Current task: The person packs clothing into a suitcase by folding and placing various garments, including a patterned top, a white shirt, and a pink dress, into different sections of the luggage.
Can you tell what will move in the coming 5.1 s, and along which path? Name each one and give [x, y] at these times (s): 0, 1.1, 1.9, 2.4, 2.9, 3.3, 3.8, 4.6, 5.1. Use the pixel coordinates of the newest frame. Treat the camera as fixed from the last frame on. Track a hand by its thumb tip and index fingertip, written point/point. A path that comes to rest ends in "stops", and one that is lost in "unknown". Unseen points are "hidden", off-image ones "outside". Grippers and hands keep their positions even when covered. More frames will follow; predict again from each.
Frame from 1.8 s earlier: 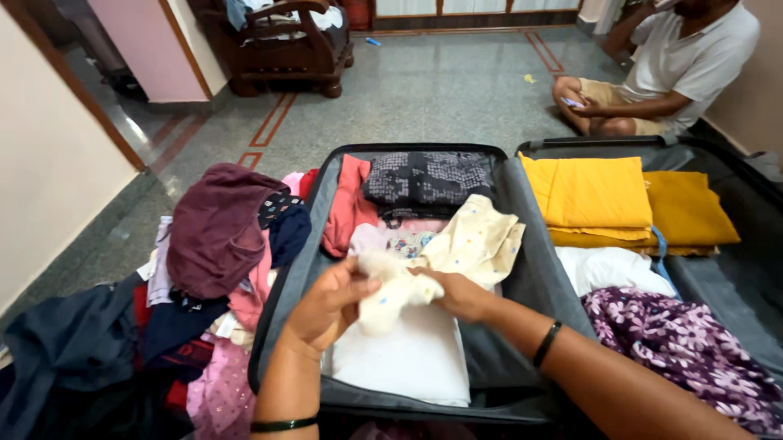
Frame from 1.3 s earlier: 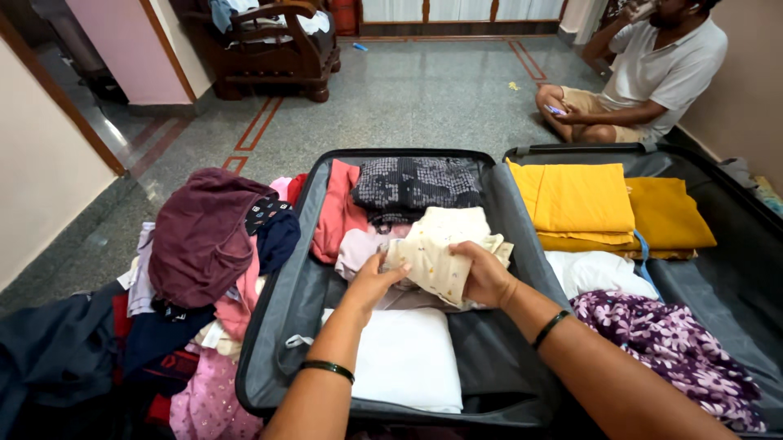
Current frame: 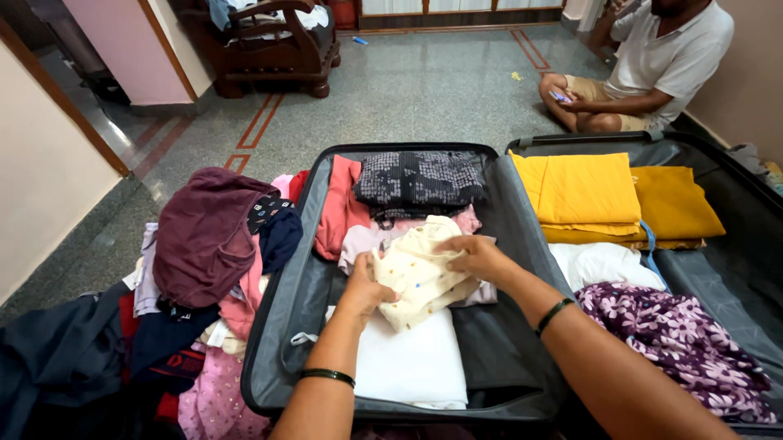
cream dotted garment: [422, 276] [425, 275] [421, 275] [439, 267] [425, 280] [421, 281] [423, 254] [405, 262] [409, 260]
left hand: [398, 297]/[379, 253] [398, 288]/[371, 259] [401, 306]/[401, 275] [398, 315]/[386, 267] [395, 320]/[380, 266] [388, 313]/[377, 272] [375, 266]/[367, 247] [382, 256]/[376, 240] [388, 276]/[375, 227]
right hand: [449, 265]/[444, 243] [446, 214]/[443, 209] [440, 242]/[427, 226] [382, 290]/[371, 260] [437, 237]/[445, 210] [405, 283]/[396, 253] [411, 306]/[396, 258] [432, 239]/[433, 195] [438, 269]/[420, 221]

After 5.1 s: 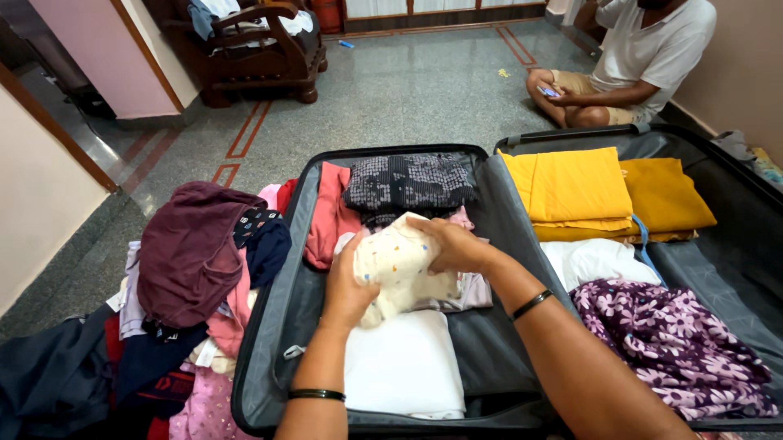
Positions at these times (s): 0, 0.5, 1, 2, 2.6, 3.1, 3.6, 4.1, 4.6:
cream dotted garment: [399, 266] [402, 248] [403, 236] [437, 192] [472, 246] [456, 248] [458, 245] [462, 247] [466, 241]
left hand: [379, 284]/[363, 235] [373, 250]/[359, 247] [384, 263]/[352, 232] [409, 285]/[394, 275] [402, 305]/[385, 281] [406, 310]/[388, 281] [408, 315]/[390, 286] [413, 322]/[398, 288] [452, 312]/[429, 253]
right hand: [430, 274]/[409, 226] [429, 230]/[421, 223] [432, 242]/[423, 228] [437, 213]/[448, 198] [453, 249]/[462, 244] [448, 217]/[464, 202] [427, 247]/[448, 216] [420, 258]/[441, 222] [434, 247]/[440, 220]

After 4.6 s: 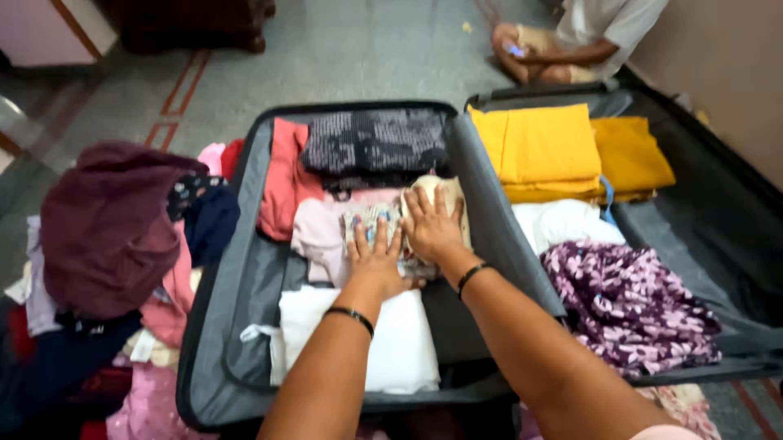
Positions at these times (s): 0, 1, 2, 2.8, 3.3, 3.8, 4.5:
cream dotted garment: [438, 214] [438, 186] stops
pink sequined dress with tulle: hidden outside [455, 349] [449, 316] [487, 314] [393, 275] [393, 279]
left hand: [424, 289]/[399, 228] [421, 298]/[401, 242] [405, 271]/[394, 247] [422, 269]/[414, 212] [429, 335]/[443, 323] [333, 220]/[349, 218] [341, 244]/[366, 201]
right hand: [404, 221]/[409, 192] outside [444, 243]/[441, 220] [463, 195]/[453, 190] [522, 178]/[524, 171] [478, 224]/[496, 188] [498, 205]/[491, 201]

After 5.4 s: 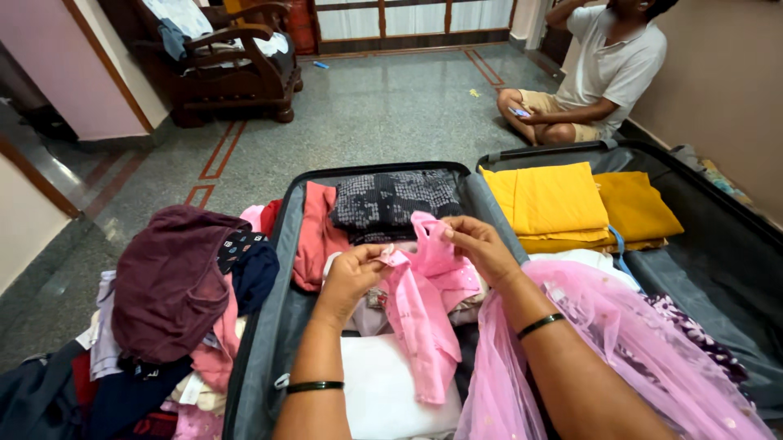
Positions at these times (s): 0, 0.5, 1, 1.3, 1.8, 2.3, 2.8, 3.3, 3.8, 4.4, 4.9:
pink sequined dress with tulle: [423, 299] [421, 309] [425, 313] [422, 315] [420, 315] [420, 315] [420, 316] [420, 316] [419, 317] [418, 318] [416, 296]
left hand: [385, 269]/[391, 254] [403, 271]/[395, 261] [412, 270]/[410, 271] [410, 274]/[403, 270] [407, 275]/[399, 270] [406, 277]/[401, 272] [407, 281]/[403, 275] [405, 281]/[401, 275] [407, 284]/[402, 277] [401, 281]/[396, 277] [387, 278]/[374, 275]
right hand: [449, 234]/[445, 231] [430, 251]/[430, 251] [427, 262]/[426, 266] [424, 269]/[421, 270] [423, 272]/[419, 270] [424, 280]/[420, 280] [423, 277]/[420, 278] [423, 280]/[419, 280] [422, 284]/[417, 282] [424, 284]/[421, 284] [444, 250]/[443, 238]

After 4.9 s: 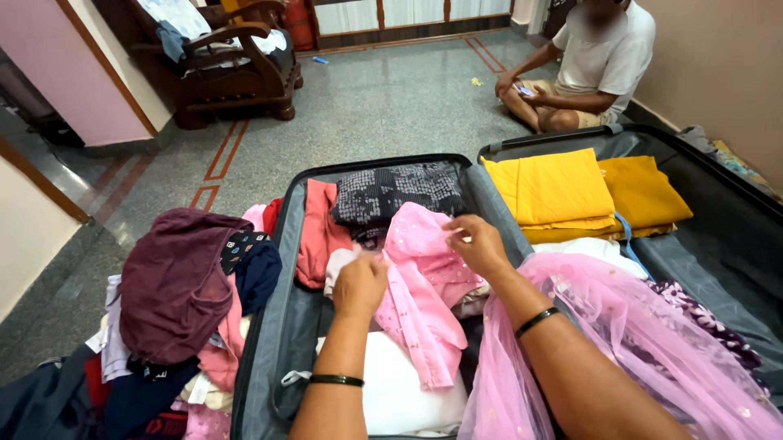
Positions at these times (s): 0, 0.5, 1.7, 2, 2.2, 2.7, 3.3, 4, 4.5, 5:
pink sequined dress with tulle: [420, 287] [420, 286] [411, 291] [415, 279] [411, 268] [411, 275] [412, 288] [417, 281] stops
left hand: [390, 270]/[377, 267] [408, 313]/[408, 310] [371, 282]/[356, 285] [359, 255]/[358, 259] [349, 241]/[348, 230] [334, 304]/[332, 215] [365, 272]/[358, 266] [369, 343]/[369, 327] [379, 309]/[380, 297] [403, 294]/[401, 295]
right hand: [446, 241]/[445, 229] [440, 284]/[436, 271] [431, 257]/[431, 242] [459, 225]/[460, 230] [462, 241]/[457, 236] [507, 246]/[494, 239] [467, 242]/[461, 233] [463, 325]/[438, 322] [433, 307]/[433, 301] [422, 285]/[420, 286]

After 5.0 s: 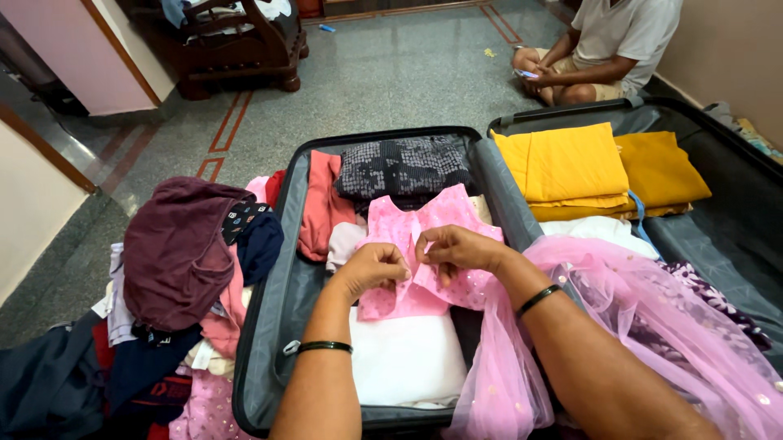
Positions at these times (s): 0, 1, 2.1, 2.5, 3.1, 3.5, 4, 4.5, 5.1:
left hand: [405, 269]/[403, 270] [408, 268]/[408, 257] [395, 251]/[391, 252] [393, 244]/[387, 250] [389, 242]/[388, 250] [400, 238]/[397, 244] [407, 254]/[391, 222] [404, 242]/[399, 220] [416, 258]/[402, 215]
right hand: [425, 260]/[423, 261] [430, 267]/[430, 264] [449, 233]/[481, 203] [445, 220]/[457, 224] [430, 236]/[433, 234] [424, 240]/[430, 237] stops

